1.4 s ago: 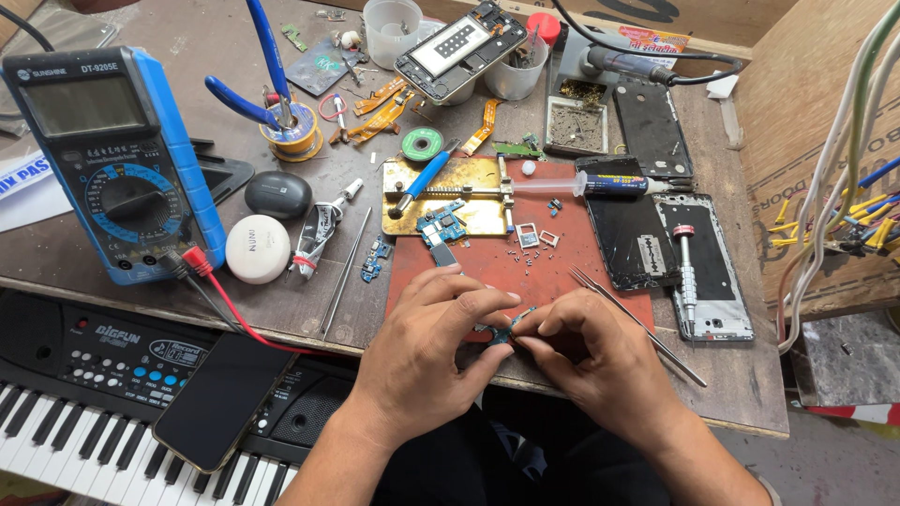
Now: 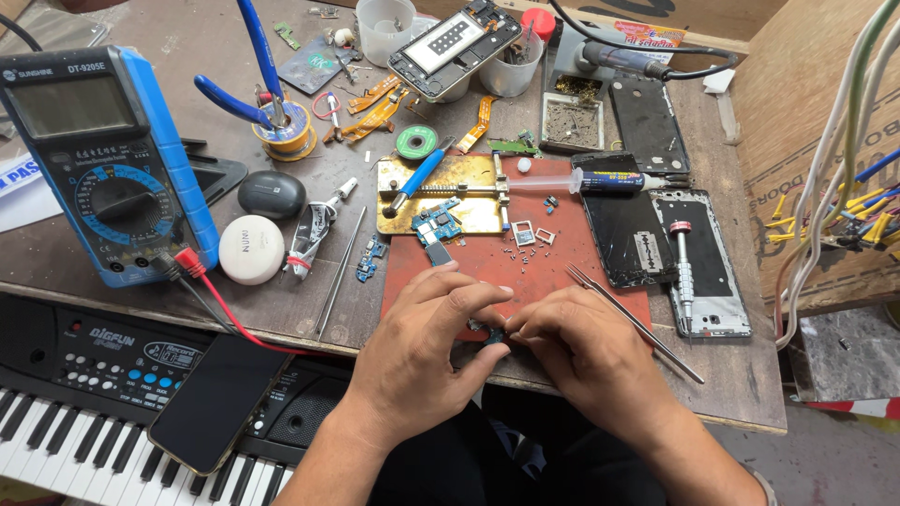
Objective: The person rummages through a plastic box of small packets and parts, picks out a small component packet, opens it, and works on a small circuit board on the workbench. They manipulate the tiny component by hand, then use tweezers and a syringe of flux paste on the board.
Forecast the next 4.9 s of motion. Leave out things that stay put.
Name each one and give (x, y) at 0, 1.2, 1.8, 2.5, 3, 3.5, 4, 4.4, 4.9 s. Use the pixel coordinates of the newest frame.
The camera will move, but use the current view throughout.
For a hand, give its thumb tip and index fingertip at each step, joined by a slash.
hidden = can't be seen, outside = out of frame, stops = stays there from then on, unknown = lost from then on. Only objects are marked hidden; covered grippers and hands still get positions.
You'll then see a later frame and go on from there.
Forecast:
metal tweezers: (637, 325) (637, 325) (637, 325) (637, 325) (619, 307) (635, 310) (636, 324) (622, 389) (623, 390)
left hand: (504, 351)/(503, 289) (504, 351)/(506, 290) (504, 350)/(506, 289) (502, 350)/(508, 299) (506, 348)/(507, 334) (501, 351)/(504, 338) (502, 351)/(491, 343) (502, 350)/(500, 339) (501, 354)/(503, 339)
right hand: (525, 339)/(526, 324) (531, 342)/(539, 326) (529, 341)/(536, 329) (560, 324)/(563, 315) (616, 321)/(628, 297) (634, 327)/(639, 295) (605, 351)/(596, 296) (561, 365)/(554, 338) (559, 367)/(552, 345)

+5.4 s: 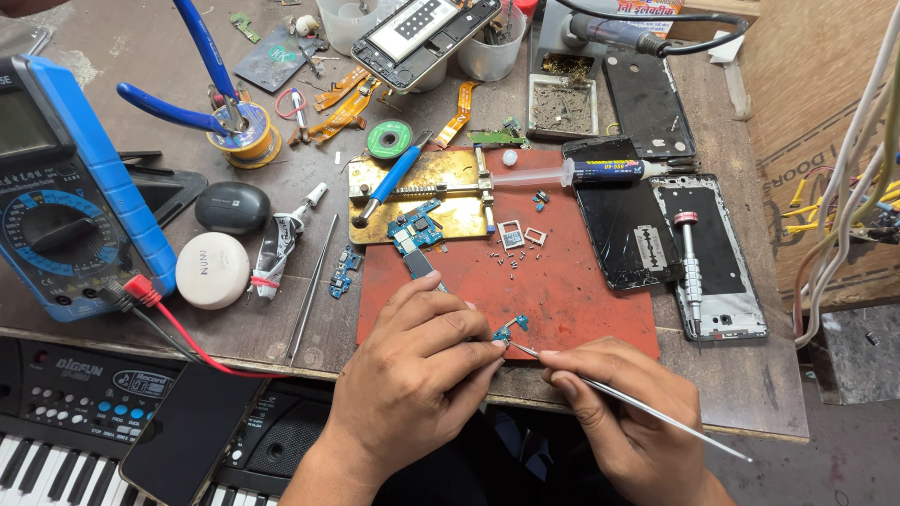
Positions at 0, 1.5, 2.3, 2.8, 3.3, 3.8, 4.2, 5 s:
metal tweezers: (631, 402) (627, 392) (610, 427) (388, 416) (412, 315) (420, 336) (426, 336) (425, 344)
flux paste syringe: (577, 171) (577, 171) (577, 171) (577, 171) (571, 157) (697, 211) (740, 278) (665, 322)
left hand: (493, 365)/(496, 349) (490, 370)/(488, 338) (515, 459)/(525, 416) (467, 433)/(459, 408) (486, 320)/(472, 307) (492, 335)/(477, 325) stops
right hand: (556, 375)/(549, 351) (557, 374)/(545, 351) (541, 443)/(553, 416) (547, 358)/(528, 306) (566, 167)/(553, 141) (690, 242)/(697, 194) (799, 303)/(742, 271) (832, 309)/(683, 359)

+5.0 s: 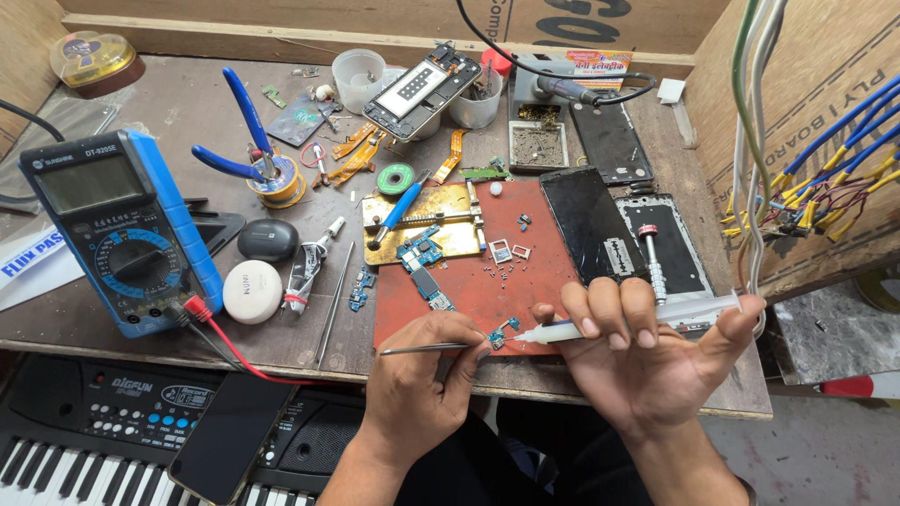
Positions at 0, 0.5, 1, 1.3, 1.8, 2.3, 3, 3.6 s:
flux paste syringe: (633, 320) (629, 317) (648, 315) (704, 287) (602, 420) (596, 402) (598, 408) (705, 344)
right hand: (767, 300)/(652, 351) (765, 298)/(647, 350) (793, 299)/(664, 344) (882, 325)/(712, 335) (760, 465)/(617, 448) (769, 449)/(609, 431) (745, 449)/(617, 431) (698, 431)/(628, 363)

